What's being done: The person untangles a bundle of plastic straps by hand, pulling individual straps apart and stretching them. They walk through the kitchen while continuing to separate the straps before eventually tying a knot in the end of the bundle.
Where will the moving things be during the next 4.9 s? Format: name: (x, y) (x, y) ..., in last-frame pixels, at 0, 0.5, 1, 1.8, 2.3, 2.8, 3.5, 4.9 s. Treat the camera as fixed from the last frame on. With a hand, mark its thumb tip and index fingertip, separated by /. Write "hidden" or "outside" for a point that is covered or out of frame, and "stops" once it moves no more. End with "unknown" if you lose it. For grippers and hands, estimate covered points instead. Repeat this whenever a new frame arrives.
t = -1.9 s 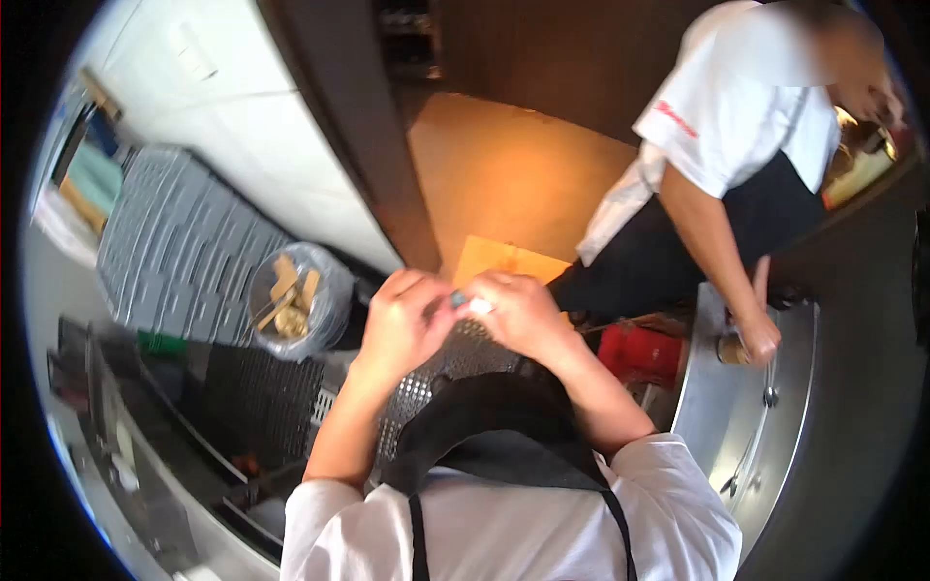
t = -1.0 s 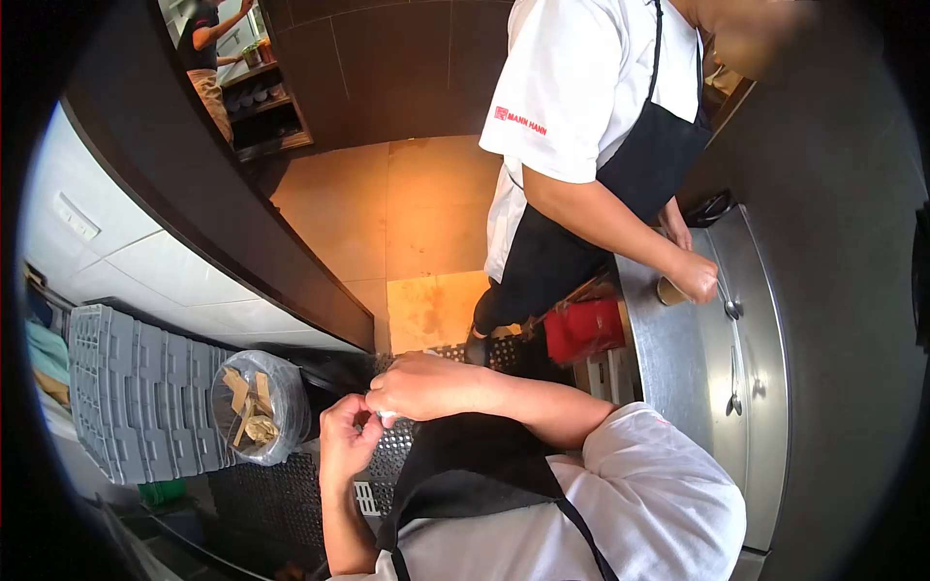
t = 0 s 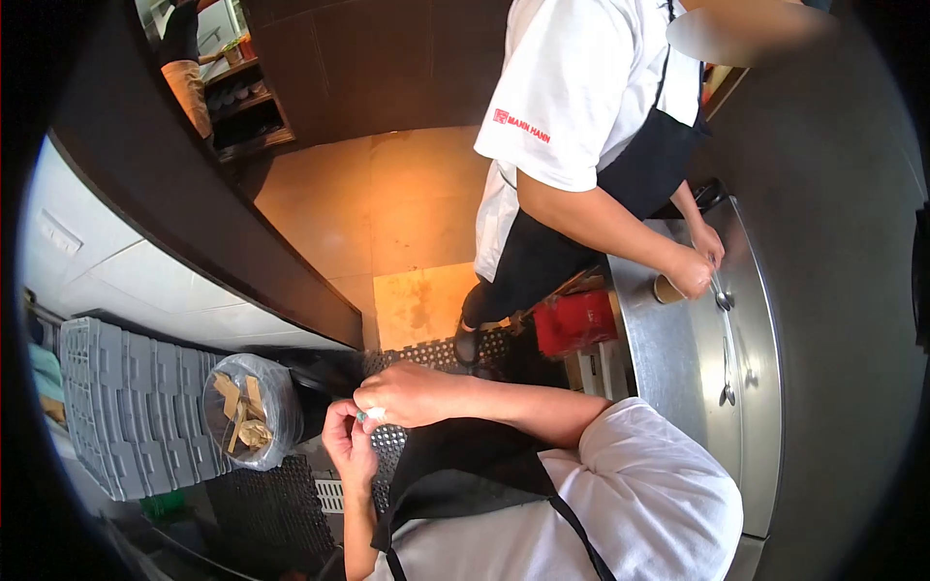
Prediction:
bundle of teal plastic straps: (360, 417) (363, 412) (367, 426) hidden hidden hidden hidden (415, 423)
left hand: (371, 415)/(362, 415) (345, 409)/(351, 400) (347, 413)/(343, 410) (361, 404)/(357, 399) (362, 406)/(361, 403) (367, 413)/(372, 413) (385, 427)/(383, 425) (392, 411)/(398, 411)
right hand: (371, 422)/(377, 406) (363, 398)/(359, 396) (358, 406)/(344, 397) (377, 405)/(378, 395) (378, 409)/(380, 398) (380, 424)/(377, 412) (399, 429)/(392, 419) (412, 413)/(401, 408)

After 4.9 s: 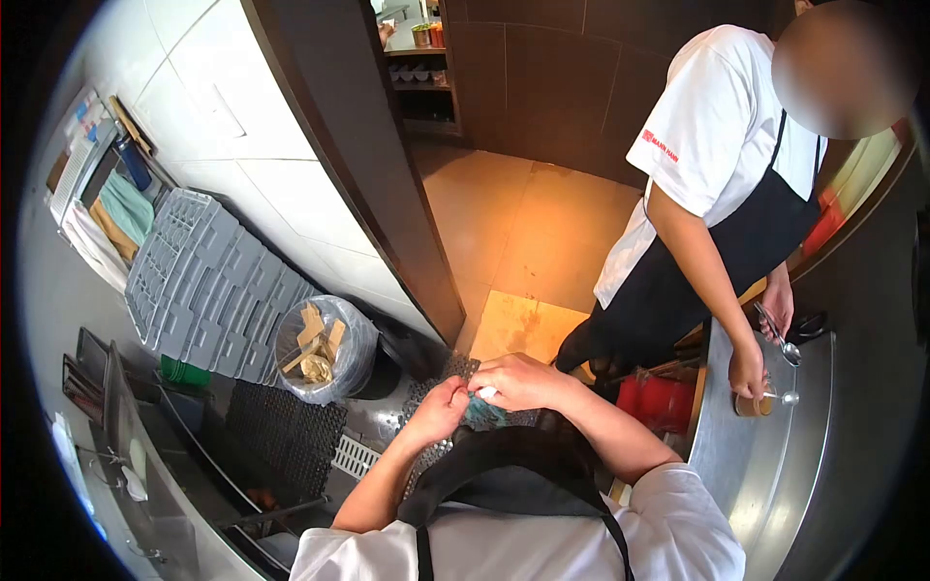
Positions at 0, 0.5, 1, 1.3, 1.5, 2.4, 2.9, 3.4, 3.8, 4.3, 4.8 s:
bundle of teal plastic straps: (481, 411) (467, 387) (464, 379) (459, 385) (455, 390) (471, 416) (458, 397) (457, 387) (467, 391) (471, 424) (480, 437)
left hand: (465, 392)/(470, 396) (461, 380)/(463, 385) (460, 382)/(459, 376) (454, 389)/(454, 380) (451, 387)/(450, 382) (449, 396)/(451, 389) (444, 386)/(444, 384) (451, 386)/(454, 385) (460, 396)/(462, 398) (464, 422)/(466, 419) (470, 439)/(474, 434)
right hand: (484, 399)/(477, 390) (476, 393)/(475, 377) (471, 390)/(471, 373) (466, 398)/(465, 381) (465, 396)/(465, 381) (458, 398)/(456, 389) (455, 389)/(452, 379) (468, 396)/(459, 374) (475, 400)/(472, 383) (477, 436)/(480, 424) (483, 452)/(487, 440)

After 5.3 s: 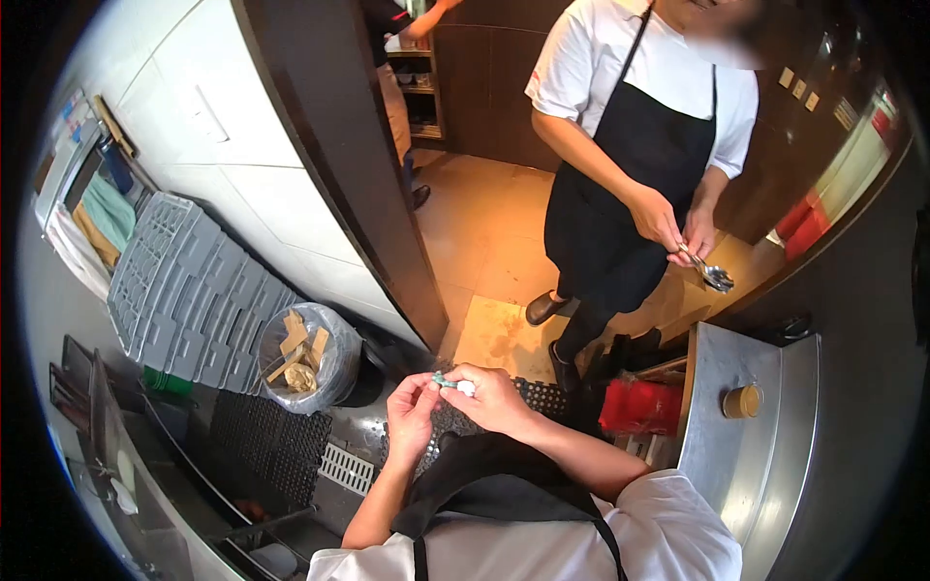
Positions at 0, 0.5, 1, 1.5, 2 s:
bundle of teal plastic straps: (442, 381) (439, 383) (424, 372) (368, 356) (243, 362)
left hand: (435, 384)/(439, 380) (433, 385)/(434, 377) (413, 369)/(418, 369) (353, 346)/(352, 348) (229, 343)/(225, 339)
right hand: (445, 393)/(447, 381) (442, 392)/(444, 384) (425, 376)/(428, 367) (372, 340)/(369, 326) (246, 341)/(237, 331)

